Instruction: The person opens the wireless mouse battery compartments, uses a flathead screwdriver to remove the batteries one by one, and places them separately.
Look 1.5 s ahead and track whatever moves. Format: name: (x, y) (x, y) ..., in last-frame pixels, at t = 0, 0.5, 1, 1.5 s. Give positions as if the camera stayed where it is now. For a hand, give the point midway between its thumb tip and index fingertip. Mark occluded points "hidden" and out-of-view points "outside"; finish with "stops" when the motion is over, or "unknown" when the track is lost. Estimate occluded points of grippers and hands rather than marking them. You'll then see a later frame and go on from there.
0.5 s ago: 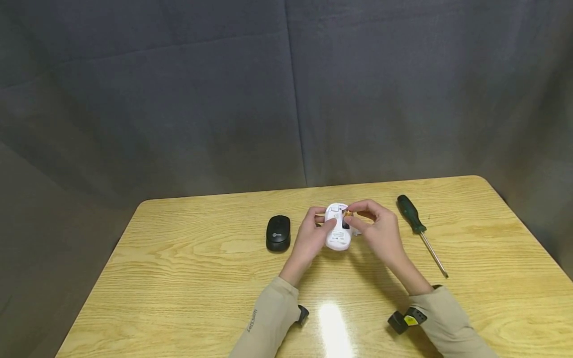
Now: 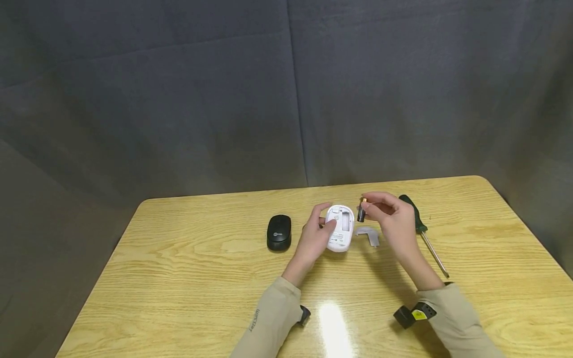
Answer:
white wireless mouse: (339, 229) (350, 239) stops
black and gold battery: (362, 211) (369, 210) (376, 216) (379, 219)
left hand: (333, 211) (343, 221) (343, 227) (341, 227)
right hand: (359, 199) (366, 196) (369, 201) (372, 205)

